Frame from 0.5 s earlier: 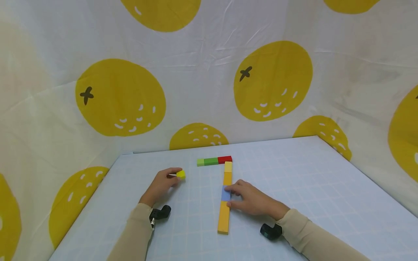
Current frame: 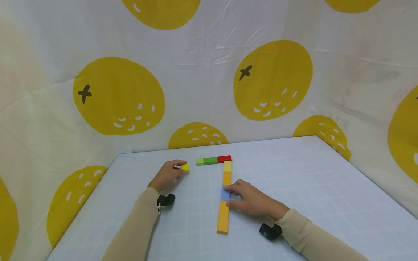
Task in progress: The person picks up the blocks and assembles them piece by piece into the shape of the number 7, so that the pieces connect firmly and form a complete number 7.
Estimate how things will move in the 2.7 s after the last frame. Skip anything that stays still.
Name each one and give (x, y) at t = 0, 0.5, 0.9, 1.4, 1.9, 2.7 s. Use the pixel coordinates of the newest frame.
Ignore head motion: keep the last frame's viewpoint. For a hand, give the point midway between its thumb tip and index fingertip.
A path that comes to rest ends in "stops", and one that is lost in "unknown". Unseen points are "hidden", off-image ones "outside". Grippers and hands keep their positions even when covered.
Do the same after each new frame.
small yellow cube block: (185, 168) (189, 165) (191, 163) (192, 162) (192, 162) hidden
left hand: (184, 169) (187, 165) (188, 164) stops

